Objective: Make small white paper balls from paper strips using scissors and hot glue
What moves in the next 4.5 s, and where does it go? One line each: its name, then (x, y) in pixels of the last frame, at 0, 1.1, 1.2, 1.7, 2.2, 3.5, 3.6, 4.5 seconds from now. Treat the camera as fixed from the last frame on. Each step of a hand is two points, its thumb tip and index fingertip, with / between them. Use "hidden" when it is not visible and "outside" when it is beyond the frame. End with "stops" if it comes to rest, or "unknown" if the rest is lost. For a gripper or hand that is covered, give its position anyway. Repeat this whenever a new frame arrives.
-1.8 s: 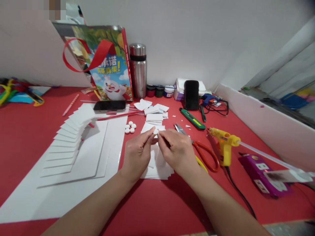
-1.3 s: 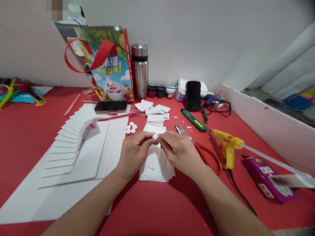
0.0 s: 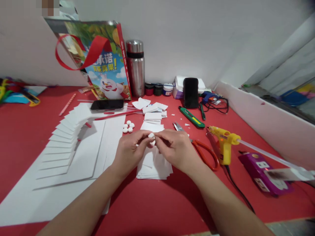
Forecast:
left hand: (152, 138)/(155, 138) (153, 136)/(158, 135) (156, 139)/(160, 133) (154, 139)/(158, 133) (156, 137)/(157, 134) (152, 136)/(152, 133) (152, 136)/(151, 132) (156, 137)/(155, 135)
right hand: (156, 138)/(152, 144) (154, 135)/(151, 139) (155, 134)/(152, 136) (158, 134)/(156, 139) (157, 136)/(156, 139) (180, 141)/(190, 156) (200, 156)/(212, 171) unknown

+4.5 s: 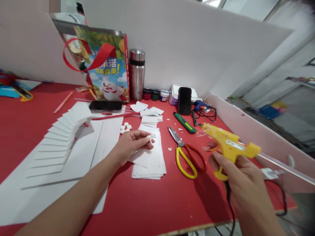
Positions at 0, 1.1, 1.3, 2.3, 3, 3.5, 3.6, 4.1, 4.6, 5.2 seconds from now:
left hand: (153, 138)/(152, 137) (150, 135)/(149, 135) (150, 135)/(150, 134) (150, 135)/(149, 134) (150, 135)/(149, 133) (149, 133)/(148, 131) (149, 133)/(147, 131) (151, 135)/(149, 133) stops

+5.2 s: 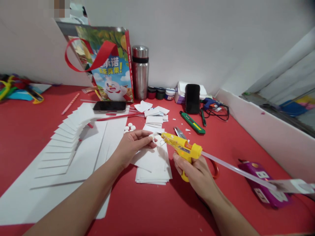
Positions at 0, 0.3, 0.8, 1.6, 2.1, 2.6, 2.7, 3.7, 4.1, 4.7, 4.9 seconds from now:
yellow hot glue gun: (184, 149) (202, 146) (228, 145) (225, 144) stops
right hand: (175, 154)/(182, 168) (191, 149)/(186, 154) (219, 146)/(223, 159) (179, 135)/(169, 130) (166, 138)/(158, 136) (166, 139)/(157, 137) (166, 140)/(157, 137) (165, 141)/(154, 136) (165, 141)/(153, 136) (165, 143)/(152, 137) (164, 139)/(156, 134)

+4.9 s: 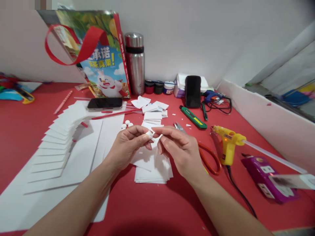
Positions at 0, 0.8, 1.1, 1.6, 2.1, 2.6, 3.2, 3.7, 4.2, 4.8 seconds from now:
right hand: (162, 137)/(153, 132) (158, 139)/(159, 143) (158, 139)/(158, 143) (159, 138)/(157, 141) (161, 139)/(150, 137) (161, 141)/(149, 138) (160, 139)/(150, 135) (159, 141)/(149, 137) (163, 139)/(154, 136) (154, 138)/(159, 139)

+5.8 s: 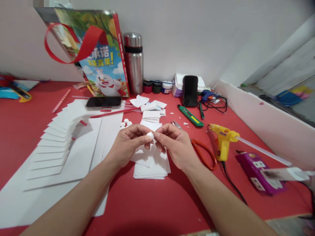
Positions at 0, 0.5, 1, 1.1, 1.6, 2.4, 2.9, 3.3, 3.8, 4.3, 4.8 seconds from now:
small white folded paper ball: (151, 137) (151, 137) (148, 133) (147, 132) (148, 133) (149, 133) (148, 133) (148, 133) (146, 131) (149, 133) (150, 135)
left hand: (153, 137)/(151, 134) (154, 139)/(150, 136) (150, 134)/(147, 131) (148, 132)/(147, 131) (149, 132)/(148, 132) (149, 133)/(148, 132) (149, 132)/(148, 131) (150, 133)/(148, 133) (147, 130)/(145, 129) (148, 133)/(148, 131) (149, 136)/(150, 132)
right hand: (154, 133)/(159, 137) (154, 135)/(158, 139) (164, 130)/(157, 127) (163, 133)/(154, 129) (160, 138)/(149, 134) (160, 137)/(148, 131) (160, 138)/(148, 131) (158, 142)/(147, 133) (165, 141)/(157, 133) (162, 132)/(159, 129) (162, 129)/(162, 135)

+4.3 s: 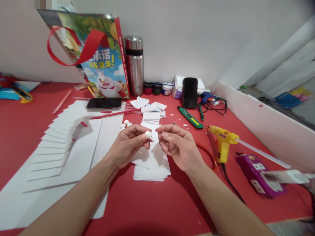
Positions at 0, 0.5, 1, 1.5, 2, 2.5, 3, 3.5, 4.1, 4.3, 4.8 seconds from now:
small white folded paper ball: (149, 135) (150, 137) (151, 137) (151, 140) (145, 131) (149, 133) (153, 135) (154, 137) stops
left hand: (148, 135)/(148, 132) (149, 137)/(150, 133) (150, 138)/(152, 133) (153, 141)/(153, 136) (146, 131)/(145, 128) (149, 135)/(151, 128) (153, 137)/(154, 132) (154, 136)/(155, 132) (153, 136)/(154, 132) (152, 136)/(153, 131) (154, 138)/(155, 133)
right hand: (162, 134)/(159, 131) (162, 131)/(162, 137) (163, 128)/(168, 141) (155, 134)/(160, 149) (151, 142)/(158, 152) (187, 123)/(181, 115) (164, 132)/(160, 133) (160, 137)/(155, 136) (161, 133)/(159, 136) (161, 131)/(159, 136) (159, 135)/(157, 138)

